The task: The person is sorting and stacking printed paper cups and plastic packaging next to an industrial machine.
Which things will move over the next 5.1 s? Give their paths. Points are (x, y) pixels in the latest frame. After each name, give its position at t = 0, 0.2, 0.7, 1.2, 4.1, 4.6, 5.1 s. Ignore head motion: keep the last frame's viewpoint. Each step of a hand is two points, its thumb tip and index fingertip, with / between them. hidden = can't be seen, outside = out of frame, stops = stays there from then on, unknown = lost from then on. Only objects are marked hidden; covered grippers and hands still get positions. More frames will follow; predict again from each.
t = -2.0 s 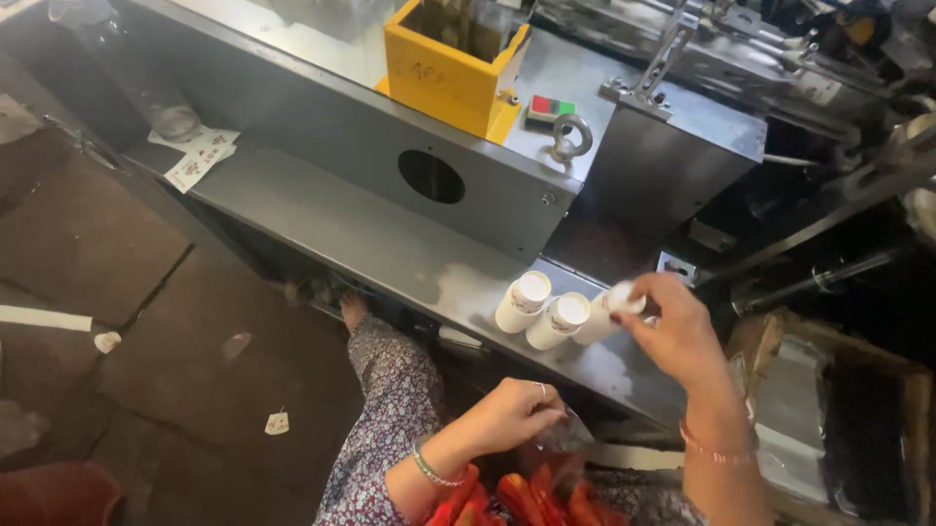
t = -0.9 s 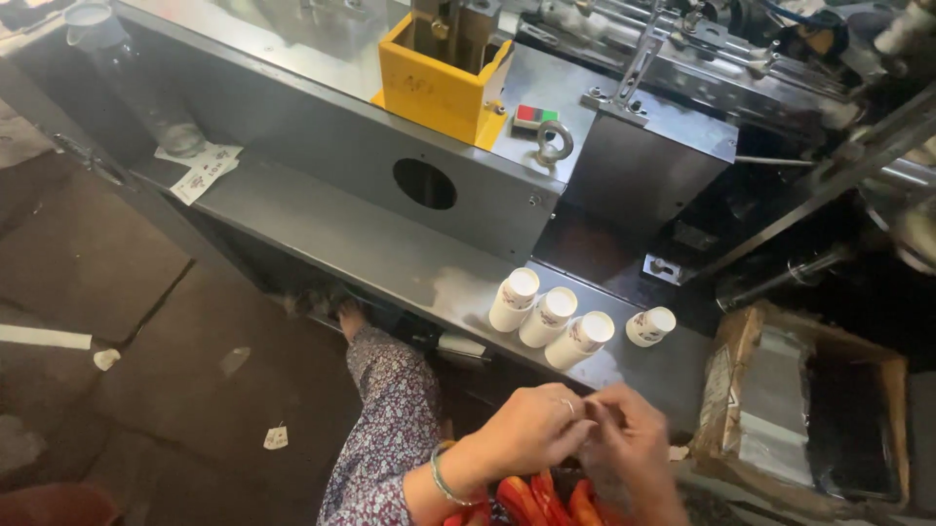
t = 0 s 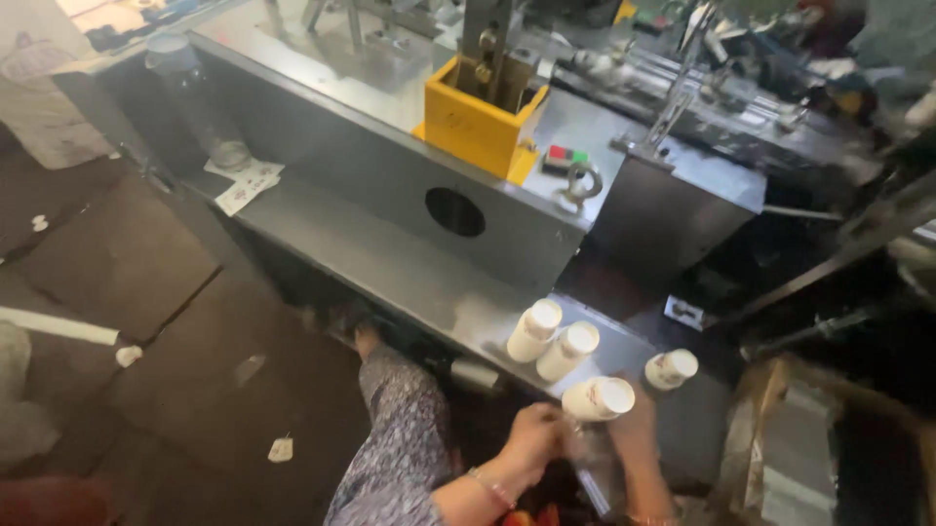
clear plastic sleeve: (589, 460) (600, 453) (617, 471) (624, 407) hidden hidden hidden
tall stack of printed paper cups: hidden hidden hidden hidden outside (927, 210) (765, 312)
left hand: (562, 421)/(568, 418) (576, 411)/(577, 414) (578, 435)/(580, 430) (592, 383)/(590, 386) unknown
right hand: (604, 387)/(607, 372) (611, 391)/(618, 374) (630, 440)/(617, 430) (626, 371)/(624, 368) outside unknown

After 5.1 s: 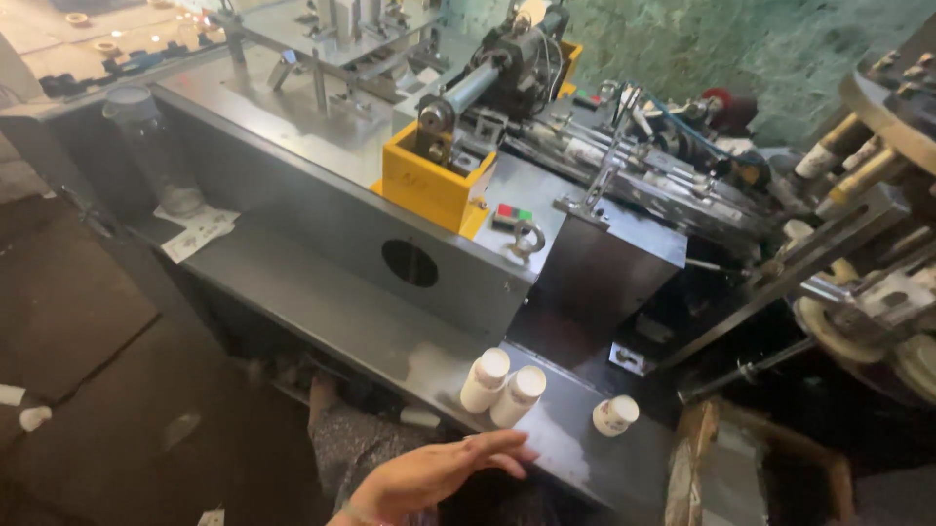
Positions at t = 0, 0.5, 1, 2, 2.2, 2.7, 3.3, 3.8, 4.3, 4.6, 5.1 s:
tall stack of printed paper cups: (701, 385) (572, 472) (547, 458) (539, 440) (532, 434) stops
short stack of printed paper cups: hidden hidden hidden hidden (653, 439) (624, 433) stops
clear plastic sleeve: hidden hidden hidden hidden hidden hidden (707, 501) outside outside outside (576, 436)
left hand: (471, 441)/(519, 436) (506, 493)/(512, 454) (512, 486)/(512, 474) (510, 485)/(526, 467) (502, 490)/(516, 471) (496, 508)/(511, 486) (518, 509)/(527, 496) outside (533, 516)/(544, 509) outside (538, 432)/(544, 433)
right hand: (825, 456)/(818, 401) (634, 504)/(636, 459) (559, 482)/(566, 431) (563, 463)/(574, 420) (626, 450)/(650, 417) (706, 481)/(711, 466) (716, 511)/(712, 501) outside outside (550, 515)/(549, 517) (585, 401)/(582, 397)

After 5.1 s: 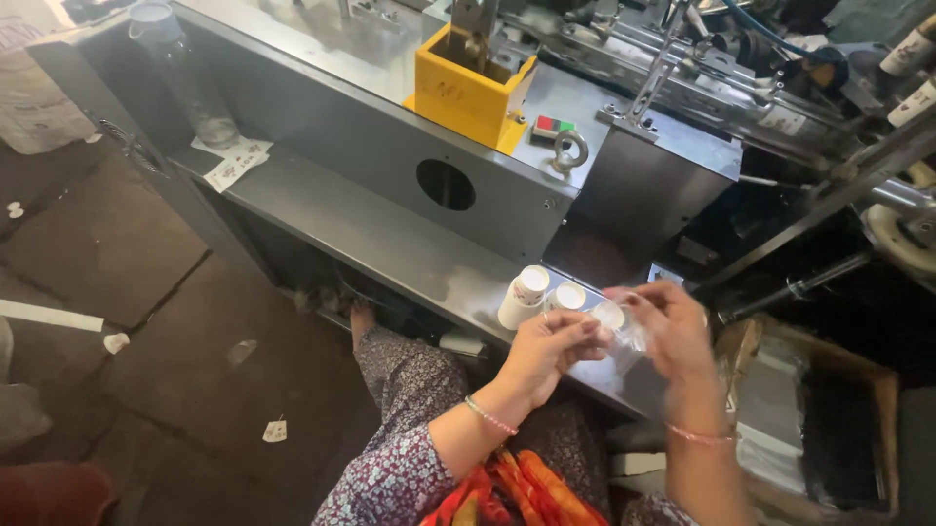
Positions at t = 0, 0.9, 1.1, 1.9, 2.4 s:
tall stack of printed paper cups: (603, 321) (585, 514) outside hidden hidden
clear plastic sleeve: (622, 336) (597, 474) (601, 514) hidden hidden
left hand: (586, 331)/(591, 332) (605, 419)/(614, 410) (627, 523)/(635, 468) (532, 487)/(536, 483) (468, 469)/(470, 465)
right hand: (629, 305)/(626, 302) (646, 422)/(644, 418) (665, 450)/(665, 444) (611, 521)/(607, 508) (610, 450)/(609, 444)

